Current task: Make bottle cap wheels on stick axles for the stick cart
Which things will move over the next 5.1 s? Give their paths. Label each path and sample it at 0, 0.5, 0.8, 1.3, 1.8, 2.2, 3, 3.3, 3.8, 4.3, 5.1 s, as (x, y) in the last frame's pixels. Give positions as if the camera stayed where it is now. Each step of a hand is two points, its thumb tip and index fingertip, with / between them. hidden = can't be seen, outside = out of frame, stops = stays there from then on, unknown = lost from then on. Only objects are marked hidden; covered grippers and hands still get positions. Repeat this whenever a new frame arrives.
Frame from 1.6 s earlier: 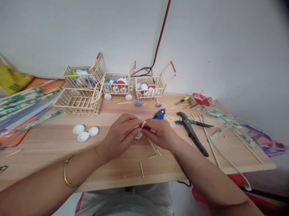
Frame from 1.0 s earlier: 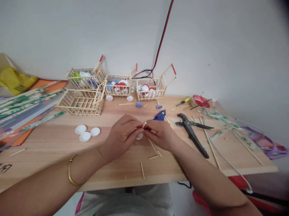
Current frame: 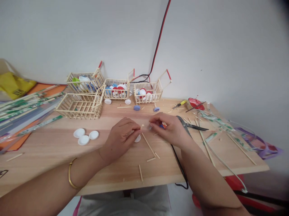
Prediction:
blue hot glue gun: (162, 125) (158, 123) (162, 119) (158, 120) (162, 114) (165, 113) (155, 120) (155, 116) stops
white bottle cap with stick axle: (138, 138) (138, 138) (138, 138) (137, 139) (136, 137) (136, 136) (133, 130) (136, 132) stops
left hand: (139, 131)/(141, 131) (139, 131)/(142, 132) (140, 132)/(142, 133) (140, 132)/(140, 132) (144, 148)/(140, 120) (136, 143)/(140, 125) (132, 133)/(135, 123) (136, 137)/(138, 128) (138, 138)/(135, 138) stops
right hand: (154, 124)/(152, 123) (157, 131)/(163, 128) (163, 126)/(166, 123) (160, 129)/(163, 124) (163, 124)/(161, 121) (160, 120)/(161, 119) (158, 129)/(160, 119) (140, 138)/(136, 127) (139, 134)/(137, 136) stops

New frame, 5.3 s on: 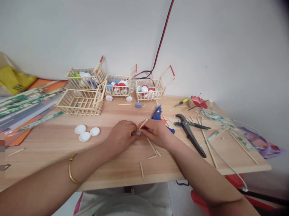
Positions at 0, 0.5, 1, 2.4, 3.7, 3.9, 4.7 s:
white bottle cap with stick axle: (139, 131) (126, 116) (125, 117) (127, 127) (138, 129) stops
left hand: (139, 135)/(137, 136) (128, 121)/(126, 118) (126, 121)/(124, 114) (127, 129)/(132, 126) (139, 134)/(140, 129) stops
right hand: (140, 131)/(138, 132) (150, 122)/(147, 117) (153, 119)/(152, 115) (150, 123)/(149, 122) (142, 130)/(138, 131) (141, 130)/(138, 131) (142, 130)/(140, 129)

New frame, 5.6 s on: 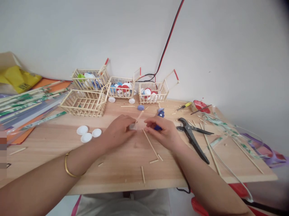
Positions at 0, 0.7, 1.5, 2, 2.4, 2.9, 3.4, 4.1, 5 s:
blue hot glue gun: (160, 116) (160, 116) (160, 122) (167, 118) (163, 123) (156, 132) (155, 133) (153, 134) (152, 135)
white bottle cap with stick axle: (134, 125) (126, 118) stops
white bottle cap: (97, 133) (97, 133) (121, 132) (134, 132) (131, 126) (130, 126) (131, 126) (131, 128) (132, 130)
left hand: (136, 130)/(136, 128) (127, 121)/(129, 115) unknown
right hand: (146, 129)/(145, 124) (152, 123)/(151, 120) (161, 132)/(165, 127) (168, 127)/(167, 124) unknown

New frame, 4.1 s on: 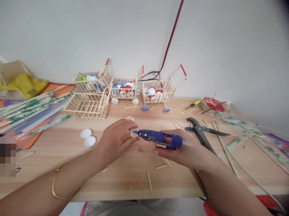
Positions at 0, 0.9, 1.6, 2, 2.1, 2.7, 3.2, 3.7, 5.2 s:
blue hot glue gun: (159, 139) (158, 140) (157, 141) (158, 140) (157, 141) (157, 140) (156, 141) (155, 140) (156, 144)
white bottle cap: (134, 133) (135, 135) (135, 136) (134, 136) (135, 136) (134, 136) (134, 137) (133, 137) (135, 142)
left hand: (138, 136)/(138, 127) (139, 137)/(139, 129) (138, 137)/(139, 131) (140, 138)/(138, 131) (140, 138)/(139, 131) (139, 138)/(138, 131) (139, 138)/(138, 132) (138, 138)/(138, 132) (138, 143)/(140, 138)
right hand: (154, 151)/(163, 151) (154, 152)/(161, 152) (153, 153)/(159, 153) (155, 153)/(159, 153) (155, 154)/(160, 153) (154, 154)/(161, 153) (156, 155)/(158, 153) (152, 155)/(159, 154) (156, 159)/(154, 156)

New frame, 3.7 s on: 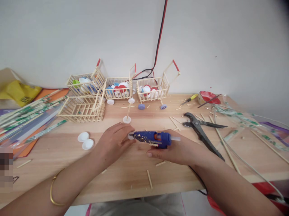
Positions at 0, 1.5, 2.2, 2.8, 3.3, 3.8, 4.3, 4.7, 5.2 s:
blue hot glue gun: (152, 138) (153, 142) (152, 140) (152, 140) (151, 137) (154, 135) (158, 134) (158, 132) (159, 138)
left hand: (135, 138)/(134, 131) (135, 142)/(137, 137) (134, 139)/(136, 135) (135, 140)/(136, 136) (134, 137)/(134, 132) (134, 138)/(134, 128) (136, 139)/(138, 126) (132, 137)/(140, 125) (135, 142)/(133, 130)
right hand: (149, 154)/(157, 152) (154, 157)/(152, 153) (152, 156)/(155, 153) (153, 155)/(152, 153) (147, 155)/(154, 152) (149, 152)/(153, 148) (154, 153)/(157, 147) (154, 150)/(155, 144) (155, 156)/(159, 153)

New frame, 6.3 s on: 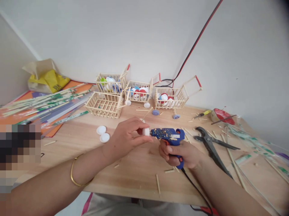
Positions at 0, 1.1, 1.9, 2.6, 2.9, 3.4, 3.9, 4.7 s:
blue hot glue gun: (168, 136) (169, 136) (175, 142) (174, 142) (173, 139) (173, 137) (168, 136) (165, 141)
white bottle cap: (146, 131) (146, 128) (147, 128) (148, 130) (148, 129) (147, 128) (147, 132) (152, 147)
left hand: (153, 140)/(150, 130) (151, 135)/(151, 125) (145, 121)/(154, 127) (149, 125)/(155, 128) (148, 124)/(154, 127) (149, 124)/(154, 127) (151, 142)/(161, 139) (156, 145)/(159, 144)
right hand: (168, 150)/(169, 154) (164, 150)/(165, 154) (164, 155)/(167, 154) (163, 152)/(164, 151) (164, 160)/(166, 156) (170, 156)/(164, 151) (162, 153)/(161, 150) (156, 165)/(153, 150)

